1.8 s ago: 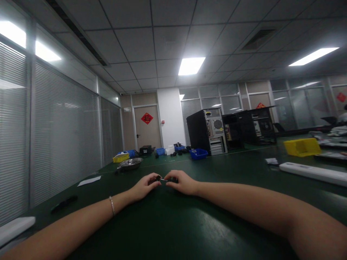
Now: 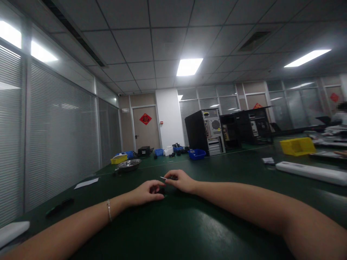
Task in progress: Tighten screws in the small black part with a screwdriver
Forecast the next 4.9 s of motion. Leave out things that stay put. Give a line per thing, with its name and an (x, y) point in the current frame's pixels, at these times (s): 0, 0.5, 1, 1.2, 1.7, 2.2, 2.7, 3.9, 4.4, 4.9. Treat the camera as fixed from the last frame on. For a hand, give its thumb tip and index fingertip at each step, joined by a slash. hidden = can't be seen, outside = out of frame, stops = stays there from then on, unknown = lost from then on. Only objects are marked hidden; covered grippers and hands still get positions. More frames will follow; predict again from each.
small screwdriver with green-black handle: (170, 179) (170, 182) (170, 187) (169, 188) (169, 180) (168, 178) (167, 179) (168, 180) (170, 177) (169, 180)
small black part: (161, 191) (160, 189) (159, 188) (160, 189) (160, 185) (161, 185) (161, 185) (105, 166) (155, 174) (157, 181)
left hand: (163, 197)/(166, 187) (157, 197)/(163, 186) (157, 195)/(163, 183) (157, 194)/(163, 183) (158, 193)/(162, 182) (162, 193)/(165, 181) (163, 190)/(166, 181) (107, 166)/(109, 162) (154, 174)/(156, 171) (156, 183)/(159, 178)
right hand: (166, 182)/(164, 181) (169, 192)/(167, 186) (171, 200)/(168, 194) (170, 200)/(164, 197) (165, 188)/(163, 189) (165, 185)/(164, 184) (165, 186)/(163, 182) (164, 187)/(163, 184) (165, 182)/(163, 176) (166, 185)/(162, 181)

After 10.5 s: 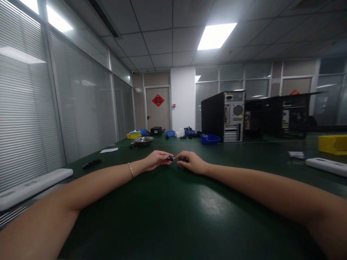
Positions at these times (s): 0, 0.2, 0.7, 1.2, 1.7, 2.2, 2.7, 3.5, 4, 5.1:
left hand: (169, 157)/(173, 156) (169, 157)/(173, 157) (169, 155)/(174, 155) (174, 165)/(174, 161) (168, 166)/(173, 159) (168, 164)/(174, 158) (169, 158)/(173, 156) (174, 159)/(176, 157) (174, 158)/(177, 156) (177, 162)/(177, 159)

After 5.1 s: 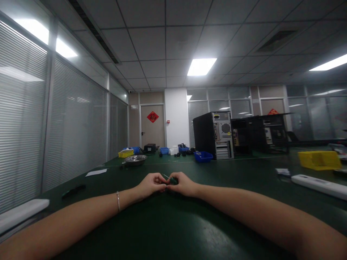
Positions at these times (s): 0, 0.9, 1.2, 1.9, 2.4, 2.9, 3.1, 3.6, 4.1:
small black part: (165, 183) (157, 175) (162, 178) (162, 177) (162, 177) (161, 179) (161, 177) stops
left hand: (168, 187)/(168, 183) (159, 177)/(160, 173) (164, 177)/(166, 177) (161, 176)/(164, 175) (162, 175)/(166, 175) (160, 176)/(165, 177) (161, 175)/(164, 174) (161, 175)/(160, 174) (160, 173)/(162, 169)
right hand: (168, 188)/(167, 184) (170, 182)/(168, 177) (172, 180)/(168, 172) (170, 183)/(166, 177) (171, 184)/(166, 176) (170, 185)/(165, 177) (171, 184)/(165, 177) stops

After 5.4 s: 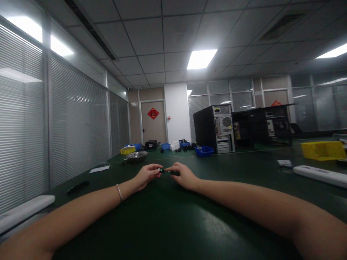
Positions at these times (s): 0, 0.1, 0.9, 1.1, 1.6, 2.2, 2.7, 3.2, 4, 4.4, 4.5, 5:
small screwdriver with green-black handle: (172, 173) (172, 173) (172, 173) (173, 171) (173, 171) (170, 178) (169, 182) (167, 181) (168, 180) (169, 177) (170, 173) (171, 173)
small black part: (162, 170) (162, 170) (160, 172) (160, 173) (161, 181) (162, 183) (162, 182) (162, 181) (162, 181) (162, 178) (163, 176) (166, 177)
left hand: (161, 171)/(162, 167) (160, 171)/(162, 167) (159, 169)/(161, 169) (161, 170)/(162, 173) (167, 181)/(167, 183) (159, 189)/(164, 180) (159, 187)/(165, 177) (159, 186)/(165, 177) (160, 186)/(165, 177) (160, 183)/(165, 173) (161, 183)/(166, 172) (166, 184)/(169, 173)
right hand: (172, 177)/(166, 171) (172, 177)/(166, 171) (170, 178)/(165, 171) (171, 175)/(166, 168) (171, 175)/(166, 168) (167, 185)/(168, 180) (165, 189)/(168, 184) (164, 187)/(167, 183) (168, 189)/(165, 183) (166, 185)/(166, 179) (167, 180)/(166, 174) (166, 178)/(166, 173)

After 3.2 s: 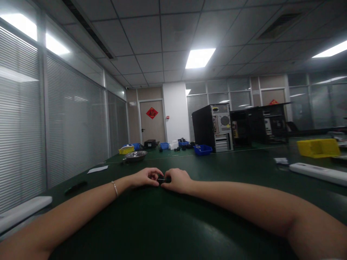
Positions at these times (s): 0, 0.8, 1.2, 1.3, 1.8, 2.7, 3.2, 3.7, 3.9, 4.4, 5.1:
small screwdriver with green-black handle: (166, 180) (167, 179) (168, 176) (169, 172) (169, 172) (169, 172) (169, 171) (169, 173) (169, 172) (174, 169) (172, 172)
small black part: (160, 180) (161, 180) (161, 177) (161, 175) (164, 176) (165, 175) (160, 168) (128, 156) (123, 154) (158, 172) (161, 172)
left hand: (158, 186)/(163, 176) (159, 185)/(164, 176) (159, 182)/(164, 172) (160, 182)/(164, 172) (165, 183)/(168, 172) (164, 173)/(167, 170) (160, 168)/(163, 169) (129, 155)/(130, 156) (124, 153)/(126, 154) (159, 168)/(162, 172) (161, 174)/(164, 170)
right hand: (163, 186)/(166, 182) (167, 188)/(164, 182) (165, 184)/(164, 178) (165, 179)/(164, 173) (165, 177)/(165, 172) (166, 177)/(165, 171) (166, 176)/(165, 165) (166, 177)/(165, 175) (167, 177)/(165, 175) (170, 170)/(168, 166) (170, 177)/(165, 171)

